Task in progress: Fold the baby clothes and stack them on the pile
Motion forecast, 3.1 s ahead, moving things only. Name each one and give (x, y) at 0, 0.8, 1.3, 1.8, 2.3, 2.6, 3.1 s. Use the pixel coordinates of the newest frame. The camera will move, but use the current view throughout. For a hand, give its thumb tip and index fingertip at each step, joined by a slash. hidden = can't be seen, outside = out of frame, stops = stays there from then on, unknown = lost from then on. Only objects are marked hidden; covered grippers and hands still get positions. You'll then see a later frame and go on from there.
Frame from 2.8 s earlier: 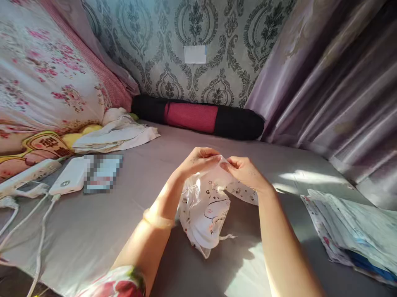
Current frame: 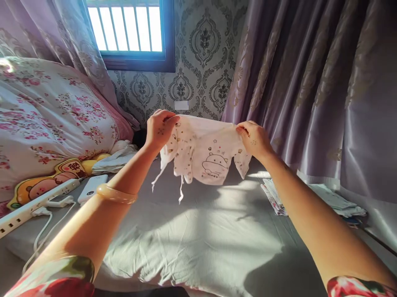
white printed baby shirt: (202, 150) (205, 154) (210, 164) (212, 160) (212, 157) (209, 153) (202, 198)
left hand: (182, 126)/(181, 129) (192, 132)/(190, 134) (195, 141)/(190, 143) (202, 140)/(198, 140) (198, 138)/(193, 140) (192, 133)/(190, 135) unknown
right hand: (234, 133)/(230, 134) (228, 141)/(226, 143) (227, 147)/(230, 149) (230, 144)/(231, 147) (233, 140)/(231, 143) (237, 137)/(235, 140) (220, 172)/(220, 175)

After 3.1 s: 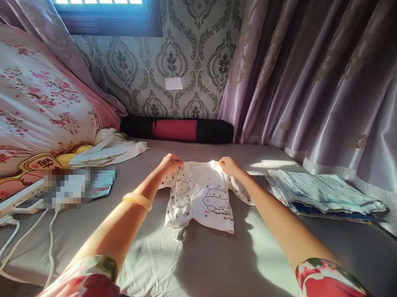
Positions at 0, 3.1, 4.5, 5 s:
white printed baby shirt: (200, 194) (201, 175) (200, 171) (200, 171)

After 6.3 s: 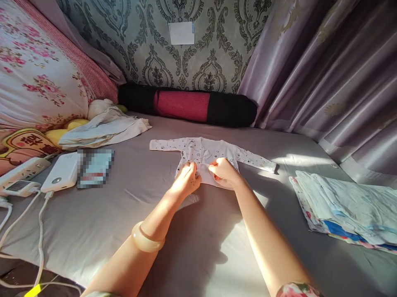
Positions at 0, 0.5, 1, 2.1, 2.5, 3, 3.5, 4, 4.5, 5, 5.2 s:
left hand: (196, 177)/(197, 173) (191, 178)/(196, 181) (207, 173)/(210, 181) (182, 167)/(182, 162) (181, 170)/(187, 163) (200, 167)/(199, 163) (201, 172)/(207, 166) (198, 173)/(202, 170) (200, 177)/(211, 169) (205, 174)/(211, 167) (208, 177)/(211, 170)
right hand: (209, 170)/(209, 169) (208, 165)/(208, 165) (208, 164)/(210, 165) (204, 148)/(205, 148) (208, 147)/(207, 147) (215, 149)/(210, 148) (217, 151)/(213, 150) (212, 151)/(210, 144) (213, 157)/(217, 151) (215, 146)/(219, 141) (213, 156)/(216, 149)

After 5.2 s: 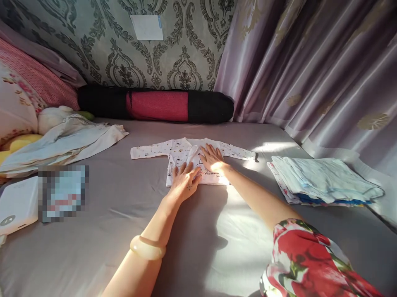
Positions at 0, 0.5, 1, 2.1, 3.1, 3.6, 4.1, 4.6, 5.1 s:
left hand: (199, 176)/(201, 168) (198, 179)/(202, 174) (190, 171)/(183, 161) (174, 167)/(170, 162) (169, 179)/(169, 171) (169, 168)/(167, 160) (181, 163)/(181, 159) (216, 154)/(219, 152) (222, 152)/(220, 146)
right hand: (201, 155)/(202, 147) (212, 188)/(205, 176) (216, 146)/(218, 146) (238, 150)/(240, 149) (174, 149)/(178, 142) (197, 154)/(199, 147) (213, 149)/(209, 144) (251, 155)/(253, 151) (249, 141)/(248, 142)

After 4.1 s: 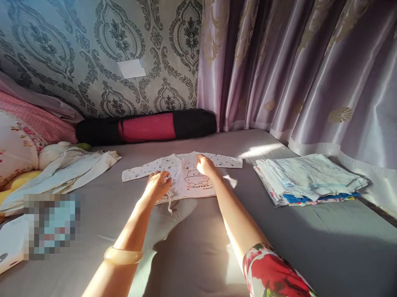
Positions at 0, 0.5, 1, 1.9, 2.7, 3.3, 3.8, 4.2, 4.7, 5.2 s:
left hand: (169, 179)/(170, 176) (202, 166)/(205, 164) (209, 163)/(208, 158) (208, 166)/(206, 155) (179, 164)/(178, 158) (179, 161)/(181, 162) (178, 169)/(182, 165) (176, 167)/(177, 163) (172, 168)/(174, 164) (168, 165)/(170, 162)
right hand: (198, 162)/(195, 157) (237, 162)/(239, 158) (232, 149)/(232, 150) (218, 146)/(216, 146) (190, 154)/(184, 159) (190, 162)/(191, 157) (195, 163)/(200, 157) (195, 158)/(201, 152) (188, 158)/(193, 152) (180, 163)/(182, 157)

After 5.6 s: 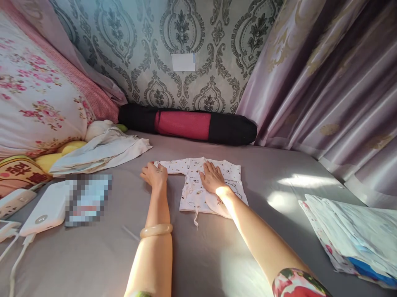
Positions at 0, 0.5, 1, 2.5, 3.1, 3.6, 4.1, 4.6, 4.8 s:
left hand: (158, 165)/(154, 164) (156, 169)/(154, 168) (156, 156)/(157, 154) (194, 170)/(198, 162) (203, 168)/(207, 160) (208, 171)/(203, 164) (208, 168)/(203, 161) (207, 167)/(203, 160) (205, 170)/(202, 163)
right hand: (201, 172)/(204, 164) (191, 164)/(188, 164) (182, 171)/(187, 159) (223, 168)/(223, 159) (221, 170)/(218, 163) (212, 175)/(208, 166) (217, 172)/(216, 166) (221, 171)/(220, 165) (224, 172)/(225, 166)

